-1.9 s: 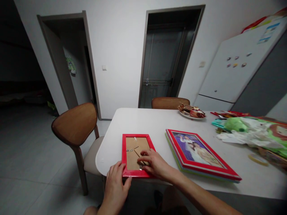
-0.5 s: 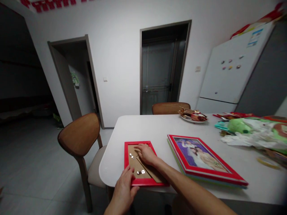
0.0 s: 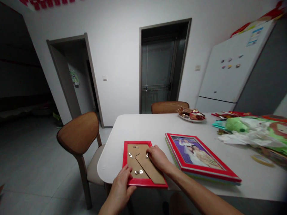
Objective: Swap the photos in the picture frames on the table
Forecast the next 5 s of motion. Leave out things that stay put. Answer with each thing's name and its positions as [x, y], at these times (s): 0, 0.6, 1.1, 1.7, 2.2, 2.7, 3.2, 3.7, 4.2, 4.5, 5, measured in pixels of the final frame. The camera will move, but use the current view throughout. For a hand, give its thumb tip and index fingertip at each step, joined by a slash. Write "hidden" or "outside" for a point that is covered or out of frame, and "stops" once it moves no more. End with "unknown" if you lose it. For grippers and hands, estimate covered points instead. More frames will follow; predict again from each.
brown frame backing board: [141, 161] [141, 159] [115, 162] [112, 163] [100, 162] stops
photo of a couple in red dress and dark suit: hidden hidden [143, 161] [145, 161] [140, 155] [119, 165] [123, 167] [121, 165] [118, 154] [129, 158] [146, 164]
left hand: [132, 185]/[135, 170] [135, 185]/[135, 168] [102, 162]/[100, 157] [105, 167]/[103, 158] [147, 171]/[152, 159] [108, 172]/[104, 165] [108, 177]/[107, 170] [117, 189]/[125, 169] [113, 165]/[114, 158] [122, 163]/[121, 155] [135, 181]/[135, 167]
right hand: [151, 154]/[147, 155] [147, 163]/[143, 153] [153, 159]/[152, 152] [160, 160]/[158, 148] [154, 157]/[156, 145] [160, 164]/[157, 154] [155, 165]/[152, 156] [131, 162]/[132, 150] [130, 154]/[130, 148] [142, 156]/[138, 151] [155, 158]/[147, 150]

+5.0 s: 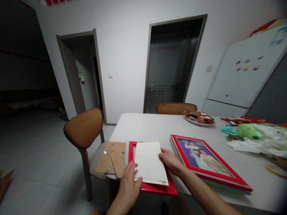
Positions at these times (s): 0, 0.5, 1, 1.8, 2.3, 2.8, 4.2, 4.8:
brown frame backing board: [112, 158] [112, 158] [112, 158] [112, 158] [112, 155] [140, 163] [142, 165] [142, 165]
photo of a couple in red dress and dark suit: [150, 162] [147, 160] [148, 163] [144, 160] [148, 164] [148, 164] hidden hidden
left hand: [138, 178]/[138, 165] [138, 180]/[140, 166] [146, 186]/[144, 170] [141, 183]/[144, 171] [105, 168]/[103, 160] [143, 185]/[140, 170] [139, 191]/[140, 172] [137, 191]/[139, 172]
right hand: [160, 157]/[151, 149] [156, 154]/[150, 153] [157, 159]/[159, 158] [142, 162]/[143, 162] [117, 173]/[116, 161] [161, 179]/[155, 168] [153, 160]/[152, 161] [136, 161]/[134, 161]

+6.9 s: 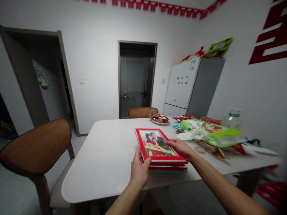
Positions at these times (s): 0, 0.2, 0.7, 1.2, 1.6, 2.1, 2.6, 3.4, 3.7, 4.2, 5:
red picture frame: [157, 144] [160, 149] [134, 148] [112, 134] [105, 136] [105, 136] [105, 136] [114, 140] [111, 157] [121, 186] [120, 178]
brown frame backing board: hidden hidden hidden hidden hidden hidden hidden hidden hidden [122, 182] [119, 176]
photo of a couple in red dress and dark suit: [157, 143] [160, 148] [136, 147] [113, 134] [108, 136] [108, 136] [108, 136] [115, 140] [114, 157] hidden hidden
stack of red and green frames with purple wedding photo: [163, 167] [165, 166] [141, 161] [116, 148] [114, 140] stops
left hand: [150, 157]/[142, 146] [153, 163]/[147, 150] [131, 164]/[126, 153] unknown
right hand: [168, 137]/[166, 137] [171, 139]/[170, 139] [153, 152]/[149, 153] [127, 138]/[127, 137] [128, 137]/[130, 129] [115, 145]/[117, 120] [123, 127]/[120, 142] [117, 156]/[114, 152] [115, 159]/[116, 145] [133, 170]/[133, 156] [131, 168]/[129, 168]

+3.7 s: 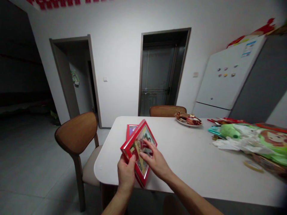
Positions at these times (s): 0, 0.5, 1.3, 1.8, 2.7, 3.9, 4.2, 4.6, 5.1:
red picture frame: [140, 151] [148, 180] [145, 173] [144, 173] [143, 174] [146, 182] [144, 174] [147, 175] [150, 175]
brown frame backing board: hidden [147, 177] [143, 171] [143, 171] [143, 171] [139, 165] [112, 164] [111, 169] [109, 169]
photo of a couple in red dress and dark suit: [141, 151] hidden hidden hidden hidden hidden [143, 172] [146, 173] [148, 167]
left hand: [135, 155]/[134, 148] [164, 212]/[168, 193] [141, 206]/[141, 186] [141, 204]/[143, 183] [140, 208]/[140, 184] [132, 174]/[127, 161] [108, 166]/[108, 160] [102, 170]/[99, 161] [162, 197]/[157, 170]
right hand: [141, 154]/[142, 141] [159, 168]/[158, 154] [155, 166]/[153, 166] [150, 183]/[145, 178] [132, 162]/[133, 162] [142, 166]/[139, 158] [148, 164]/[147, 156] [161, 169]/[159, 160] [162, 164]/[161, 150]

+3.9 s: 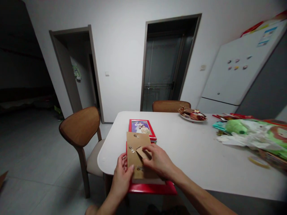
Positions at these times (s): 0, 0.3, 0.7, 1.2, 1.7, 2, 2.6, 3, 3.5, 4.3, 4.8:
red picture frame: [148, 173] [146, 166] [148, 167] [152, 167] [155, 166] [156, 167] [157, 167] [157, 167] [157, 167] [154, 167] [154, 166]
brown frame backing board: [141, 157] [114, 156] [113, 161] stops
photo of a couple in red dress and dark suit: hidden [145, 164] [147, 165] [150, 160] [129, 160] [133, 165] [134, 163] [124, 146] [158, 164] [154, 163] [153, 164]
left hand: [134, 166]/[129, 154] [111, 158]/[111, 153] [105, 162]/[102, 153] [164, 188]/[159, 162] [118, 167]/[114, 155] [118, 175]/[119, 167] [131, 188]/[138, 168] [121, 159]/[122, 151] [140, 173]/[134, 158] [152, 195]/[152, 179] [149, 195]/[151, 176]
right hand: [144, 159]/[141, 151] [150, 157]/[149, 149] [163, 162]/[160, 153] [164, 157]/[163, 143] [167, 159]/[166, 149] [168, 160]/[167, 154] [149, 163]/[146, 153] [135, 153]/[134, 146] [165, 154]/[160, 146] [160, 154]/[160, 152] [162, 156]/[161, 152]

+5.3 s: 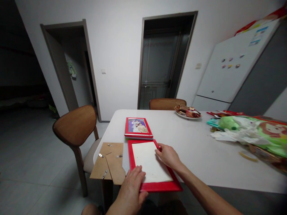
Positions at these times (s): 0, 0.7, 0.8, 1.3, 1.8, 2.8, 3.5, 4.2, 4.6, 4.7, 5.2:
left hand: [143, 193]/[147, 174] [142, 193]/[146, 173] [142, 193]/[145, 173] [141, 193]/[145, 173] [141, 193]/[144, 173] [141, 194]/[143, 173] [141, 193]/[143, 174] [140, 194]/[144, 173] [138, 193]/[142, 168] stops
right hand: [158, 150]/[155, 146] [155, 146]/[153, 146] [156, 146]/[154, 147] [157, 149]/[153, 147] [156, 149]/[153, 145] [155, 141]/[154, 138] [153, 142]/[153, 145] [151, 143]/[150, 145] [157, 148]/[152, 143] [156, 149]/[151, 143] [157, 150]/[154, 140]

